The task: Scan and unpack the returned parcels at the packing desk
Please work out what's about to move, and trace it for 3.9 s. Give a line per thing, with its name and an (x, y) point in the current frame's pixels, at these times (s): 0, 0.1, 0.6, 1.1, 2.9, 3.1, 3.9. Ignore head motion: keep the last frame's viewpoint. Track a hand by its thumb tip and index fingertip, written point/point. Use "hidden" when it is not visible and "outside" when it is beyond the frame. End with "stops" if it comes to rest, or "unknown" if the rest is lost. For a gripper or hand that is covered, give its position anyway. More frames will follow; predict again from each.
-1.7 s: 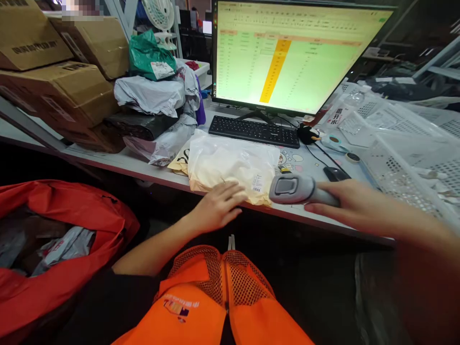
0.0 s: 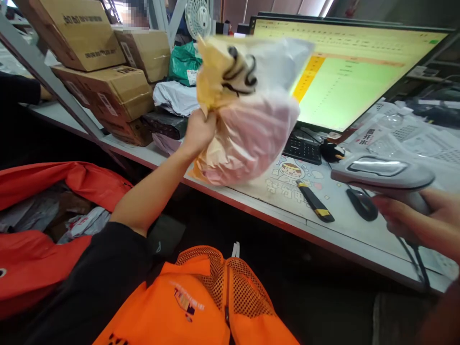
white and yellow plastic bag with black lettering: (252, 67) (238, 52) (233, 104) (228, 117) (249, 202) hidden hidden
white and yellow plastic bag with pinkish contents: (246, 137) (249, 134) (247, 163) (243, 173) (254, 250) hidden hidden
gray handheld barcode scanner: hidden hidden (361, 192) (303, 192) (335, 188) stops
left hand: (217, 112)/(219, 118) (214, 108)/(217, 114) (227, 134)/(231, 131) (226, 139)/(229, 139) (235, 219)/(243, 222) (250, 225)/(255, 215) (204, 119)/(196, 92)

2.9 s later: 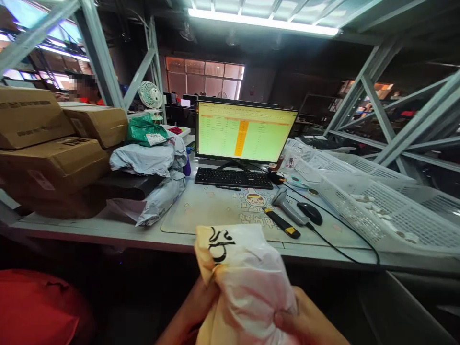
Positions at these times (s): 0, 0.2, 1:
left hand: (221, 273)/(229, 271) (237, 272)/(239, 256) (167, 172)/(155, 150)

